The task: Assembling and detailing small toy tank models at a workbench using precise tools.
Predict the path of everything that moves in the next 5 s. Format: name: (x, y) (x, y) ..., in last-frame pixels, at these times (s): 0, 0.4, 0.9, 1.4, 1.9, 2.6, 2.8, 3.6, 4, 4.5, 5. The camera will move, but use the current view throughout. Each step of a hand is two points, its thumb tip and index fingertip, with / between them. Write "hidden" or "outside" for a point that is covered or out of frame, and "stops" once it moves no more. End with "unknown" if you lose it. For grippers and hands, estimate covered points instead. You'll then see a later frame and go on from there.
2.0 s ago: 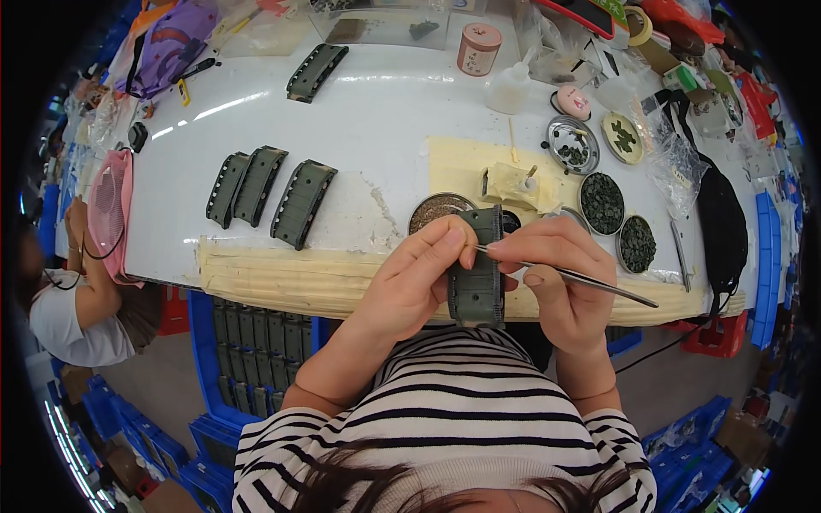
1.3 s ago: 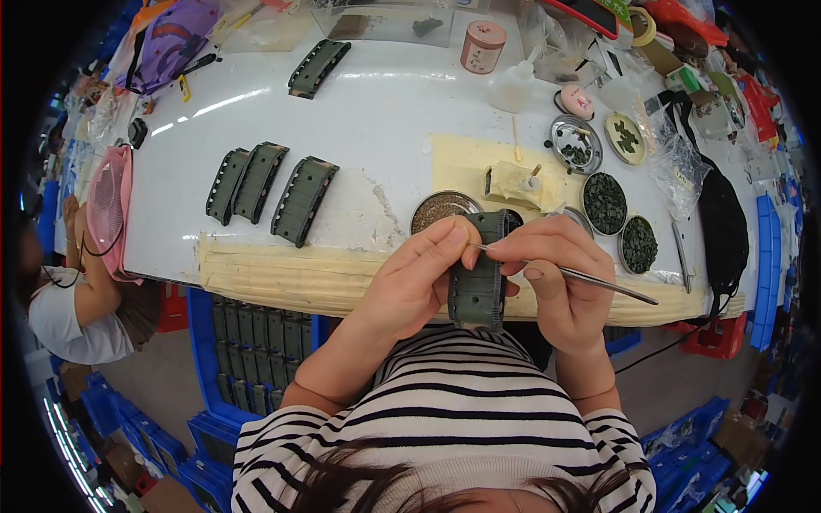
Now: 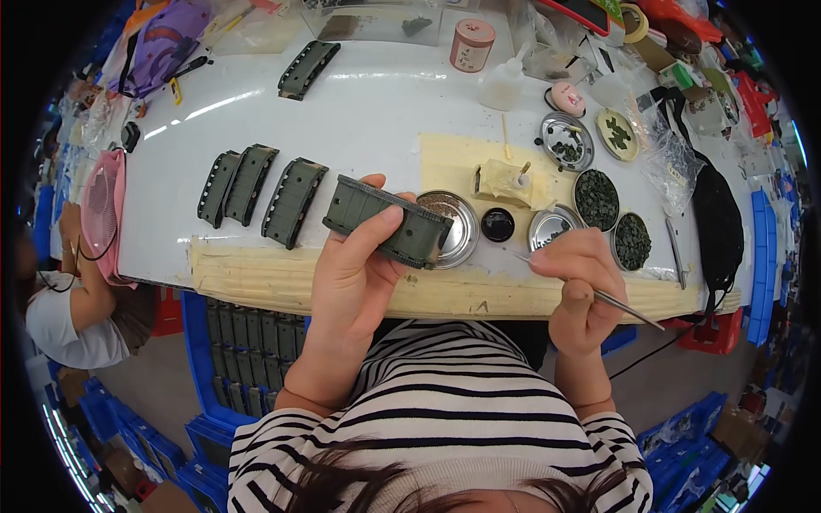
green toy tank hull: (387, 222) (414, 226) (413, 224) (415, 224) (422, 224) (424, 225) (424, 226) (412, 214) (435, 190) (436, 190) (440, 195)
metal tweezers: (593, 291) (544, 303) (541, 296) (541, 296) (530, 328) (526, 335) (526, 335) (598, 308) (603, 322) (587, 319) (569, 312)
left hand: (389, 215)/(382, 178) (404, 212)/(412, 188) (405, 208)/(415, 185) (407, 210)/(415, 188) (412, 209)/(424, 186) unknown
right hand: (549, 278)/(537, 260) (497, 297)/(479, 278) (495, 288)/(479, 270) (494, 285)/(478, 268) (472, 323)/(474, 286) (471, 325)/(471, 292) (470, 329)/(469, 296) (589, 338)/(566, 260) (582, 330)/(561, 260) (564, 323)/(543, 257) (522, 313)/(522, 264)

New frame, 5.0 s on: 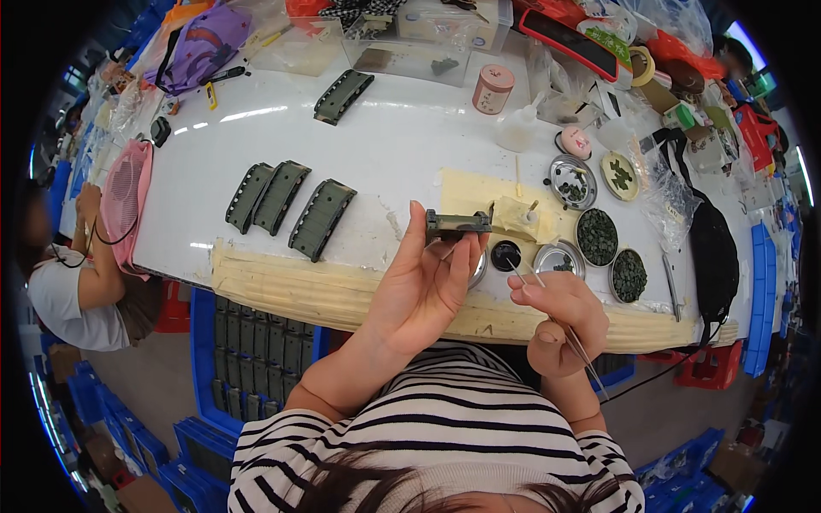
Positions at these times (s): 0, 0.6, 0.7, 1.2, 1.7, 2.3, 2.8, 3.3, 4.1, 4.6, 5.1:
green toy tank hull: (457, 224) (454, 246) (453, 247) (450, 250) (454, 248) (499, 299) (472, 300) (476, 300) (479, 303) (456, 299) (457, 296)
metal tweezers: (564, 328) (541, 332) (541, 331) (539, 334) (545, 334) (592, 298) (571, 247) (598, 273) (571, 269) (555, 249) (621, 255)
thin glue applicator stick: (532, 208) (532, 208) (532, 208) (532, 208) (532, 208) (532, 208) (532, 208) (545, 239) (520, 245) (532, 209) (537, 211)
left hand: (407, 205)/(470, 219) (401, 226)/(436, 221) (400, 226)/(437, 222) (396, 229)/(431, 222) (395, 227)/(434, 223) (421, 256)/(504, 273) (436, 258)/(504, 271) (442, 260)/(510, 269) (445, 259)/(511, 274) (435, 271)/(494, 271) (474, 303)/(479, 277)
right hand: (524, 329)/(526, 286) (500, 318)/(503, 281) (502, 317)/(502, 281) (502, 312)/(502, 282) (504, 317)/(507, 290) (530, 302)/(572, 288) (547, 213)/(555, 198) (552, 242)/(565, 231) (526, 246)/(544, 240) (533, 215)/(545, 207) (618, 232)/(619, 220)

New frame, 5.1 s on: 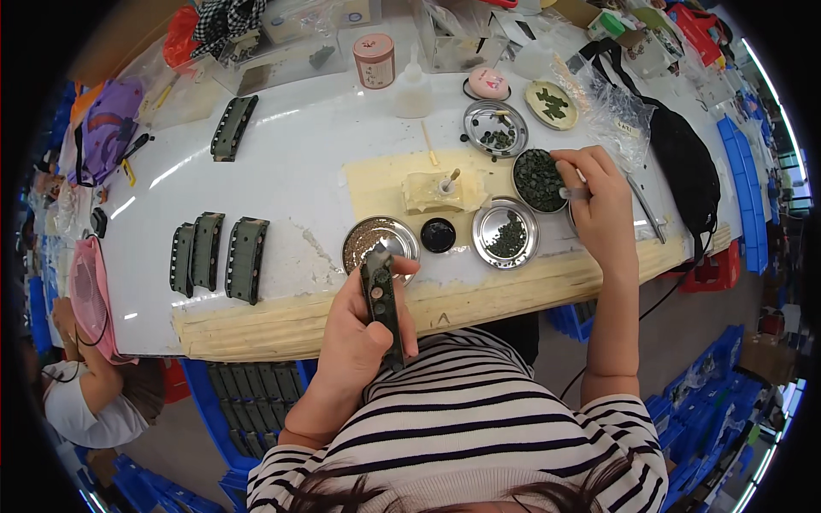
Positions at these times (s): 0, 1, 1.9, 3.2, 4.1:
green toy tank hull: (382, 305) (386, 302) (382, 292) (389, 276) (403, 280)
metal tweezers: (576, 194) (553, 195) (579, 234) (493, 302) (480, 318)
left hand: (387, 318)/(412, 270) (365, 280)/(393, 265) (390, 286)/(380, 239) (403, 285)/(365, 225) (411, 294)/(369, 231)
right hand: (565, 169)/(562, 155) (546, 172)/(540, 164) (524, 217)/(521, 200) (446, 257)/(449, 237) (446, 264)/(439, 240)

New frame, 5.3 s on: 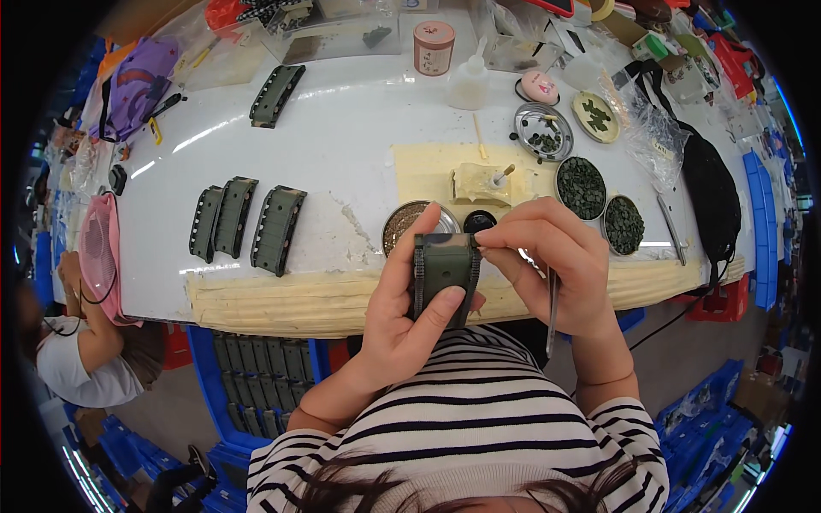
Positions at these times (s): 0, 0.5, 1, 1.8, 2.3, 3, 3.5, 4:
green toy tank hull: (445, 276) (445, 277) (434, 269) (426, 268) (424, 267) (432, 269) (423, 250) (425, 253)
metal tweezers: (553, 298) (546, 304) (562, 293) (675, 238) (663, 247) (686, 248) (488, 342) (513, 320)
left hand: (456, 290)/(428, 211) (452, 292)/(430, 213) (448, 282)/(424, 207) (438, 267)/(410, 207) (436, 269)/(412, 209) (443, 273)/(394, 200) (438, 260)/(449, 258) (426, 255)/(443, 260)
right hand: (492, 254)/(490, 233) (492, 259)/(489, 237) (505, 250)/(497, 228) (668, 226)/(669, 214) (642, 247)/(644, 241) (655, 222)/(659, 220) (480, 280)/(456, 250) (464, 268)/(460, 247)

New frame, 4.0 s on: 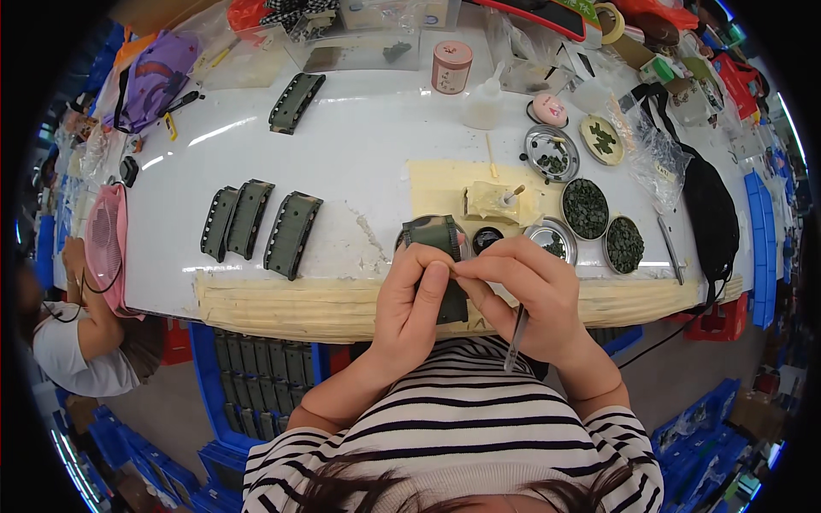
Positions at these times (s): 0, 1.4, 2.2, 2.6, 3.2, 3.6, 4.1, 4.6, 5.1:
green toy tank hull: (436, 265) (460, 280) (469, 280) (457, 279) (442, 276) (445, 293) (450, 303) (451, 303) (445, 272)
metal tweezers: (518, 331) (514, 339) (515, 339) (572, 316) (566, 235) (596, 236) (588, 272) (583, 272) (571, 241)
thin glue applicator stick: (516, 192) (516, 192) (516, 192) (516, 192) (516, 192) (531, 191) (496, 237) (491, 237) (520, 193)
left hand: (438, 267)/(452, 273) (464, 298)/(448, 225) (469, 299)/(458, 224) (467, 292)/(461, 220) (436, 270)/(452, 219) (420, 245)/(470, 229) (428, 253)/(485, 242) (432, 254)/(483, 239) (408, 239)/(450, 215)
right hand: (474, 281)/(471, 261) (489, 287)/(480, 260) (495, 287)/(479, 262) (522, 268)/(527, 247) (538, 202)/(542, 183) (542, 200)/(549, 183) (526, 230)/(517, 220) (522, 231)/(514, 221) (534, 194)/(542, 186)

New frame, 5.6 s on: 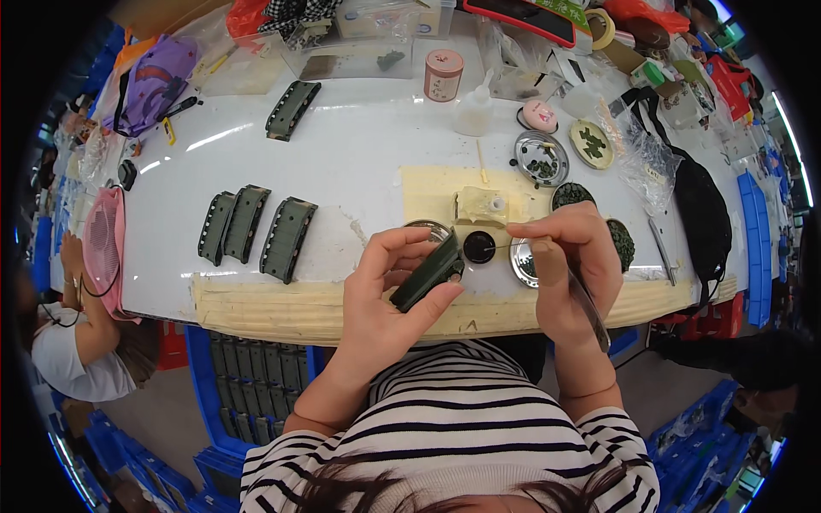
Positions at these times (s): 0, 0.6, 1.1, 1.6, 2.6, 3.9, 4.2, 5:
green toy tank hull: (428, 273) (434, 281) (441, 259) (434, 285) (444, 293) (308, 228) stops
green toy tank hull: (293, 110) (293, 110) (293, 110) (293, 110) (293, 110) (292, 103) (402, 256) (433, 279)
metal tweezers: (585, 301) (560, 287) (565, 242) (566, 256) (558, 323) (556, 335) (501, 340) (536, 346)
thin glue applicator stick: (504, 245) (489, 255) (512, 199) (498, 194) stops
left hand: (455, 287)/(423, 233) (463, 294)/(432, 242) (439, 279)/(429, 225) (392, 249)/(462, 246) (406, 260)/(476, 257) (293, 124)/(270, 115) (349, 286)/(331, 277) (410, 259)/(432, 239)
right hand: (525, 236)/(528, 222) (503, 238)/(501, 232) (525, 191)/(529, 188) (523, 223)/(526, 195) (503, 280)/(504, 246) (502, 291)/(506, 266) (454, 326)/(461, 243) (478, 332)/(503, 258)

